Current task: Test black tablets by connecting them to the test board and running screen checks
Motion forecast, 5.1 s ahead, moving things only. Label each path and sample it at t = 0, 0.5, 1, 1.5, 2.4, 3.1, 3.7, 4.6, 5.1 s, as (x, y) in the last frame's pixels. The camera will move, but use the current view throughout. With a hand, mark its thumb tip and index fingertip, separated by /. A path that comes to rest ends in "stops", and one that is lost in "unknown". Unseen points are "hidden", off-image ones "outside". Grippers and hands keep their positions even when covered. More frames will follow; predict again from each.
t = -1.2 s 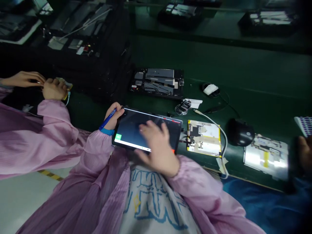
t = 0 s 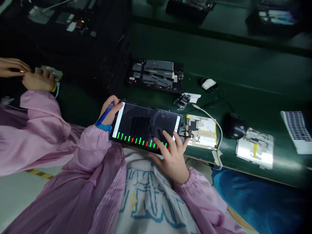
blue marker pen: (105, 114) (98, 110) (100, 104) (104, 108) (103, 109) (104, 110) (104, 108) (105, 107) (102, 108)
left hand: (123, 104)/(115, 107) (120, 101)/(113, 103) (122, 97)/(116, 99) (124, 99)/(117, 100) (123, 100)/(117, 100) (125, 100)/(117, 99) (125, 99)/(117, 98) (126, 97)/(117, 98) (123, 99)/(116, 99)
right hand: (152, 152)/(155, 140) (167, 153)/(185, 144) (167, 152)/(178, 141) (167, 149)/(176, 138) (176, 148)/(189, 132) (173, 145)/(187, 127) (208, 127)/(223, 114) (190, 130)/(187, 126) (191, 129)/(190, 127)

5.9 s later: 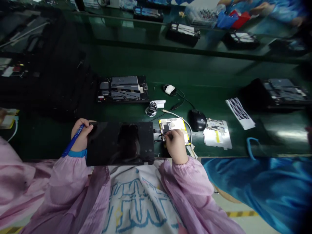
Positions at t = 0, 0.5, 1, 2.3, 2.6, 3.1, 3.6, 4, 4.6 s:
blue marker pen: (73, 140) (74, 140) (62, 164) (91, 166) (99, 158) (128, 159) (115, 150) (117, 157) (66, 147)
left hand: (95, 125)/(87, 126) (95, 125)/(87, 126) (86, 137)/(74, 141) (122, 153)/(130, 153) (131, 150)/(126, 151) (145, 159)/(141, 161) (138, 149)/(131, 150) (143, 159)/(138, 157) (73, 145)/(75, 143)
right hand: (167, 135)/(165, 136) (167, 136)/(165, 136) (159, 144)/(160, 136) (135, 153)/(132, 147) (148, 144)/(146, 148) (154, 112)/(153, 117) (149, 146)/(145, 146) (142, 155)/(138, 155) (152, 144)/(158, 126)

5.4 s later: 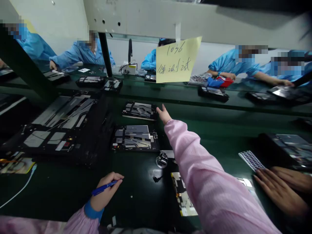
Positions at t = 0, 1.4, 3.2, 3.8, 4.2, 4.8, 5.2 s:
black tablet: (140, 110) (128, 115) stops
black tablet: (135, 138) (138, 210) hidden (133, 203) (142, 212) stops
blue marker pen: (105, 188) (97, 204) hidden outside (170, 202) (189, 178) (189, 179)
left hand: (120, 179)/(119, 183) (108, 203)/(109, 194) unknown
right hand: (156, 109)/(158, 106) (152, 218)/(163, 187) unknown

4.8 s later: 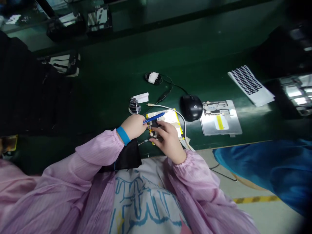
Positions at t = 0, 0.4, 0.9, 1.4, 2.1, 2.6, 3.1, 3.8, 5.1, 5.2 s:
black tablet: (119, 155) (119, 155) (119, 155) (119, 155) (119, 155) (119, 155) (119, 155) (111, 148) (119, 148) (119, 148)
blue marker pen: (155, 118) (156, 119) (158, 120) (157, 111) (157, 123) (157, 124) (157, 125) (73, 132) (67, 137) (63, 136)
left hand: (146, 124)/(144, 128) (147, 123)/(144, 125) (148, 124)/(145, 126) (150, 117)/(149, 119) (151, 129)/(147, 134) (147, 130)/(144, 134) (147, 130)/(145, 134) (80, 136)/(77, 139) (75, 142)/(78, 139) (73, 141)/(77, 139)
right hand: (150, 139)/(151, 129) (150, 138)/(152, 128) (150, 139)/(151, 128) (159, 135)/(153, 125) (162, 135)/(157, 133) (158, 138)/(155, 132) (158, 139)/(153, 132) (158, 128)/(159, 118) (116, 171)/(105, 150) (116, 171)/(104, 155)

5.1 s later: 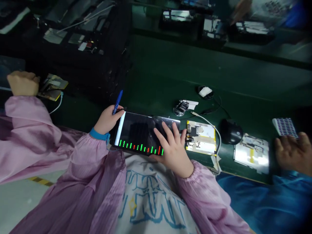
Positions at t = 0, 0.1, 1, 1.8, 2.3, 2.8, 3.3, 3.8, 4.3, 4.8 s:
clear protective film: hidden hidden hidden (163, 137) (187, 166) (148, 154) (155, 137) (220, 114) (161, 138) hidden
left hand: (124, 111)/(124, 110) (124, 109)/(124, 109) (122, 111)/(126, 108) (123, 111)/(126, 106) (123, 111)/(125, 106) (125, 110)/(125, 104) (126, 111)/(126, 104) (125, 111)/(126, 104) (124, 110)/(126, 105) (118, 103)/(125, 105)
right hand: (150, 153)/(153, 130) (150, 153)/(150, 133) (134, 119)/(134, 108) (194, 126)/(194, 128) (221, 145)/(222, 147) (141, 200)/(130, 161) (165, 157)/(162, 143) (264, 100)/(229, 99) (191, 121)/(177, 116) (146, 144)/(141, 134)

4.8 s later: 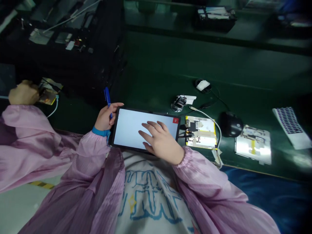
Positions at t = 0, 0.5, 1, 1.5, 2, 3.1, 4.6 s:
blue marker pen: (108, 102) (108, 101) (108, 99) (108, 101) (108, 101) (108, 101) (111, 93)
white USB cable: (217, 125) (217, 125) (217, 125) (217, 125) (217, 125) (217, 125) (254, 129)
left hand: (113, 103)/(121, 105) (115, 103)/(122, 105) (117, 104)/(121, 104) (117, 105)/(121, 104) (118, 106)/(121, 105) (118, 107)/(121, 105) (123, 103)/(121, 96)
right hand: (145, 142)/(139, 133) (178, 146)/(182, 127) (172, 151)/(178, 129) (172, 148)/(179, 127) (172, 148)/(177, 128) (152, 154)/(142, 145) (187, 131)/(187, 131)

